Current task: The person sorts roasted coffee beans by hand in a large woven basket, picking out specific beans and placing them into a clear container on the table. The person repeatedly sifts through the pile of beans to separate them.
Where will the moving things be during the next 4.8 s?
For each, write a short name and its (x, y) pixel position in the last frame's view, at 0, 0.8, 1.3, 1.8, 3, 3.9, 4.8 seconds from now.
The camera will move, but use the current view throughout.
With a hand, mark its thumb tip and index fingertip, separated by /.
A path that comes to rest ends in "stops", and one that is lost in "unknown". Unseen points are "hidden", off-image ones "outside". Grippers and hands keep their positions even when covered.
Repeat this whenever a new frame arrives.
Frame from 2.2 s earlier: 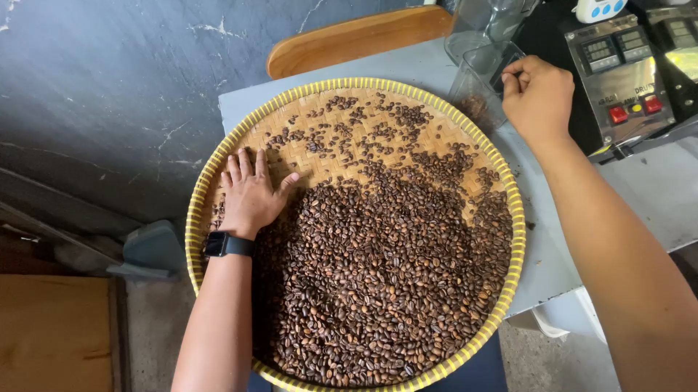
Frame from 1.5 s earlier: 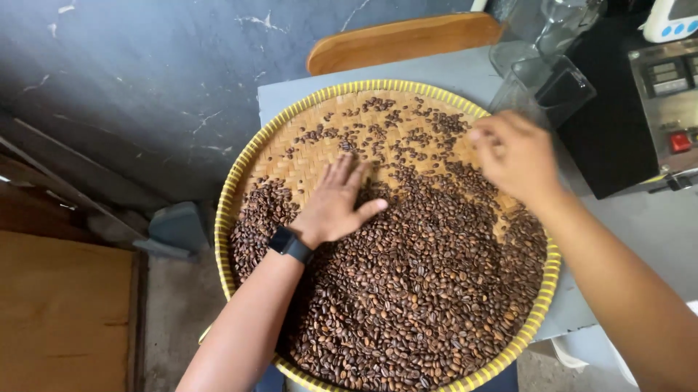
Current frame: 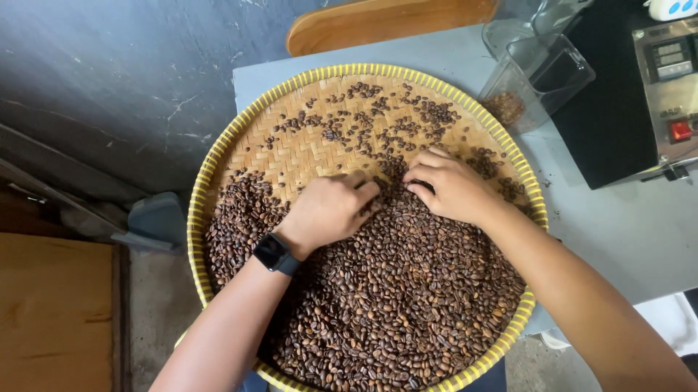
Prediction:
roasted coffee bean: (406, 184) (549, 68) hidden hidden hidden hidden hidden
left hand: (372, 207)/(374, 199) (372, 206)/(373, 182) (371, 204)/(372, 189) (372, 204)/(370, 190) stops
right hand: (412, 188)/(407, 181) (553, 71)/(554, 77) (443, 179)/(432, 175) (438, 171)/(437, 168) (461, 165)/(460, 158) (524, 91)/(525, 88) (477, 185)/(474, 181)

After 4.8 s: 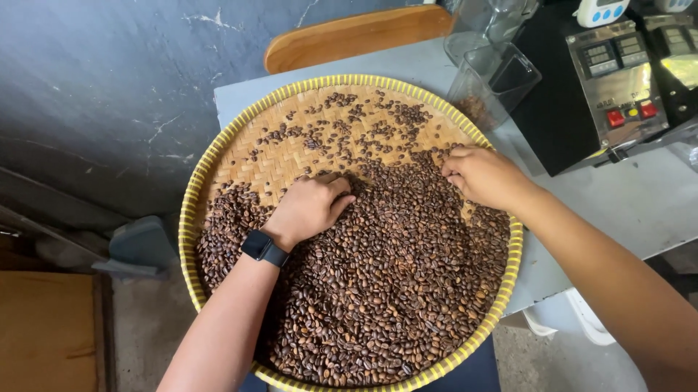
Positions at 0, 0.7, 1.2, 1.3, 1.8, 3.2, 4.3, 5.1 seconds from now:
roasted coffee bean: hidden hidden (422, 156) (421, 157) (510, 54) hidden hidden hidden
left hand: (351, 200)/(348, 195) (353, 199)/(343, 198) (347, 198)/(346, 194) (347, 198)/(346, 194) (351, 197)/(342, 195) (342, 195)/(341, 190) (334, 190)/(331, 181) (335, 191)/(333, 182)
right hand: (451, 181)/(448, 178) (502, 80)/(496, 75) (428, 158)/(422, 153) (426, 158)/(424, 156) (519, 60)/(511, 49) (356, 231)/(332, 227) (350, 251)/(349, 249) (368, 205)/(363, 200)

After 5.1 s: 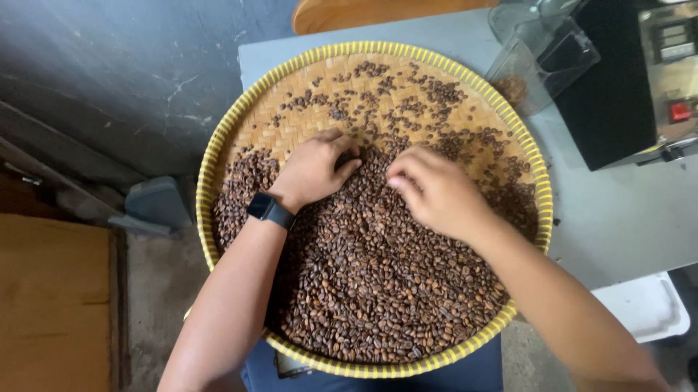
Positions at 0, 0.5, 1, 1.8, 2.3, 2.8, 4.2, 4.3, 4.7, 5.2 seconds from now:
roasted coffee bean: (389, 180) (554, 48) hidden hidden hidden hidden hidden hidden hidden hidden
roasted coffee bean: hidden hidden hidden hidden hidden hidden hidden (380, 210) (559, 48) hidden
right hand: (393, 183)/(389, 178) (561, 49)/(560, 48) (462, 187)/(455, 185) (414, 179)/(412, 179) (556, 47)/(561, 41) (436, 182)/(431, 169) (380, 217)/(377, 217) (384, 209)/(380, 210) (569, 52)/(567, 50) (435, 159)/(422, 159)

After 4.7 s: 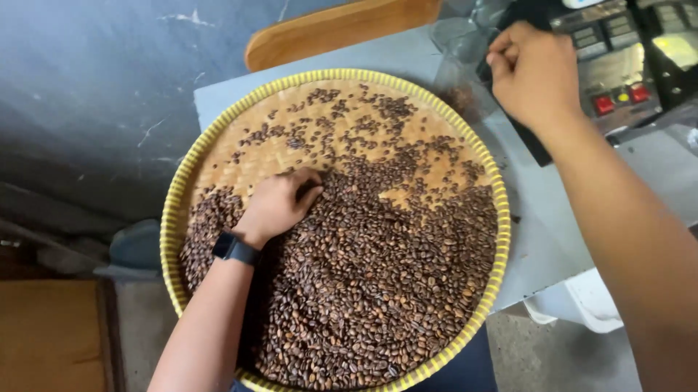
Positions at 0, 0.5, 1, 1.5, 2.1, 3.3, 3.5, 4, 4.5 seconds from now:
left hand: (320, 190)/(321, 186) (319, 191)/(319, 182) (321, 192)/(318, 184) (318, 191)/(317, 182) (320, 193)/(321, 186) (315, 187)/(323, 174) (297, 178)/(292, 158) (282, 173)/(255, 144) (282, 172)/(257, 143)
right hand: (498, 58)/(495, 56) (385, 177)/(374, 178) (352, 211)/(352, 210) (362, 179)/(363, 173) (489, 62)/(493, 39) (369, 118)/(364, 105) (345, 138)/(336, 108) (330, 134)/(313, 125) (313, 139)/(312, 140)

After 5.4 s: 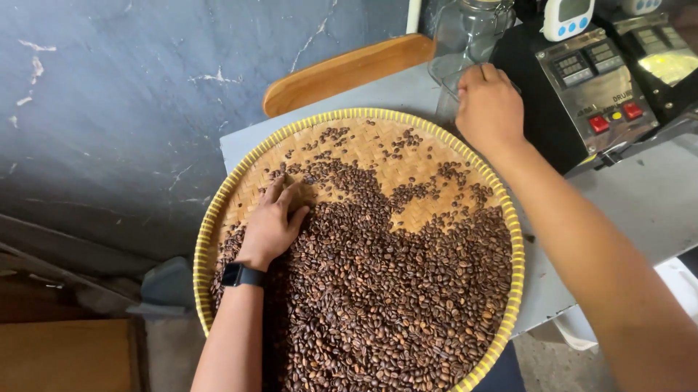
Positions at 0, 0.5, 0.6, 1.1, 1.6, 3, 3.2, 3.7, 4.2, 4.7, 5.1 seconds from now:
left hand: (306, 209)/(299, 181) (307, 210)/(298, 186) (308, 211)/(297, 186) (309, 211)/(299, 184) (309, 209)/(302, 183) (333, 161)/(335, 158) (338, 158)/(339, 158) (336, 159)/(338, 166) (470, 81)/(465, 72) (309, 197)/(306, 182) (408, 342)/(372, 266)
right hand: (469, 95)/(465, 91) (378, 152)/(373, 151) (362, 166)/(359, 167) (361, 177)/(360, 178) (397, 130)/(390, 128) (445, 144)/(433, 145) (442, 147)/(430, 149) (439, 147)/(428, 149) (440, 154)/(433, 155) (432, 159)/(424, 161) (432, 167)/(424, 164)

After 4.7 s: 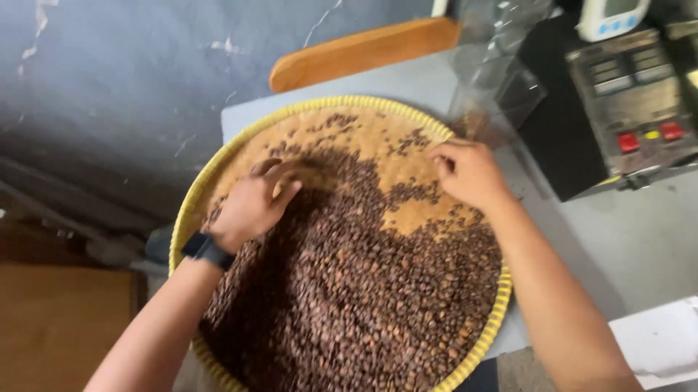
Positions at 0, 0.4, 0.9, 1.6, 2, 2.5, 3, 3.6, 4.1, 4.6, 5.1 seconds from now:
roasted coffee bean: hidden hidden hidden hidden hidden hidden (346, 193) (370, 201) (458, 116) hidden hidden
left hand: (297, 183)/(297, 166) (371, 349)/(352, 263) (363, 201)/(363, 198) (356, 210)/(357, 206) (351, 201)/(352, 201) (352, 205)/(350, 202) (343, 198)/(345, 193) (373, 200)/(377, 199) (345, 203)/(351, 197) (303, 191)/(307, 176) (299, 185)/(302, 174)
right hand: (436, 157)/(427, 159) (434, 166)/(426, 161) (435, 161)/(426, 160) (389, 201)/(378, 199) (363, 207)/(358, 207) (367, 209)/(366, 208) (516, 76)/(519, 73) (374, 203)/(367, 189) (456, 120)/(465, 115) (433, 152)/(432, 151) (401, 202)/(396, 198)

